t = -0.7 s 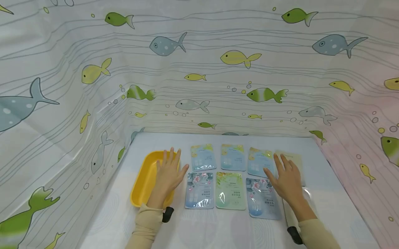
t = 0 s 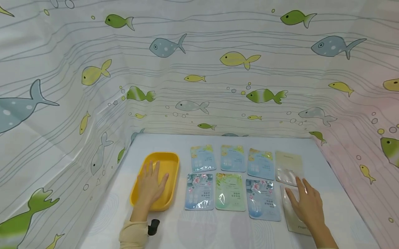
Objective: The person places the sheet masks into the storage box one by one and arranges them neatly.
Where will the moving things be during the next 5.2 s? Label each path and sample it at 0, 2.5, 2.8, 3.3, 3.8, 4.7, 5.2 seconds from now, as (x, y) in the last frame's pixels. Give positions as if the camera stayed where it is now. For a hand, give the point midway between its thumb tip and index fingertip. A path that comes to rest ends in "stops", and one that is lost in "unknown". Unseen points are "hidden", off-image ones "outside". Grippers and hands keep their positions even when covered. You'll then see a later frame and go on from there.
beige sheet mask packet: (300, 210) hidden (289, 194) (257, 179) (236, 171) (203, 169) (187, 173)
left hand: (159, 169) (127, 196) stops

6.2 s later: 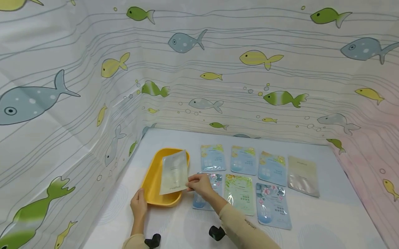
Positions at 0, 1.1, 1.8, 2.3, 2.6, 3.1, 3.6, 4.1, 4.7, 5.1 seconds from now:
beige sheet mask packet: (175, 173) (168, 178) (166, 180) stops
right hand: (182, 184) (173, 188) (172, 192) (171, 193) (169, 193) (173, 189) (189, 186) (203, 191) (226, 194) (238, 195)

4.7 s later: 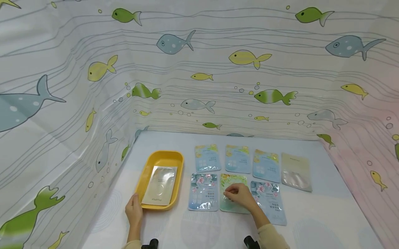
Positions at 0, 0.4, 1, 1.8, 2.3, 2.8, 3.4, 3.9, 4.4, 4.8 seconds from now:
blue floral sheet mask packet: (268, 202) (268, 202) (268, 202) (268, 202) (268, 202) (268, 203) (269, 203) (262, 194) (246, 186) (234, 179)
right hand: (221, 194) (233, 194) (254, 200) (276, 208) (280, 211) (280, 215) (282, 217) (274, 208) (258, 197) (246, 189)

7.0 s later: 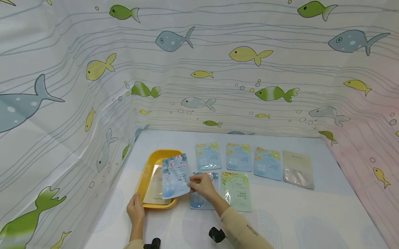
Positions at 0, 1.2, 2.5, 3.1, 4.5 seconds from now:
blue floral sheet mask packet: (176, 176) (167, 181) (164, 185) (161, 187) (161, 187)
right hand: (184, 183) (170, 188) (168, 192) (168, 191) (215, 186)

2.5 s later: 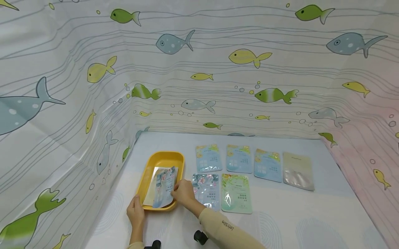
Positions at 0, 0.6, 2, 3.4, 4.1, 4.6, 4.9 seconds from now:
right hand: (169, 194) (169, 193) (215, 188) (245, 195) (245, 200) stops

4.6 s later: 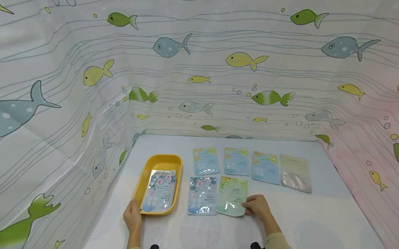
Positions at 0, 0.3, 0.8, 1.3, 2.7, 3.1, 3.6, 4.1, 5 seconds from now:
green sheet mask packet: (233, 196) (232, 195) (231, 191) (223, 184) (186, 182) (177, 182) (170, 186) (167, 189) (162, 191)
right hand: (242, 205) (242, 203) (242, 199) (233, 191) (195, 187) (186, 186) (177, 190) (171, 191) (167, 195)

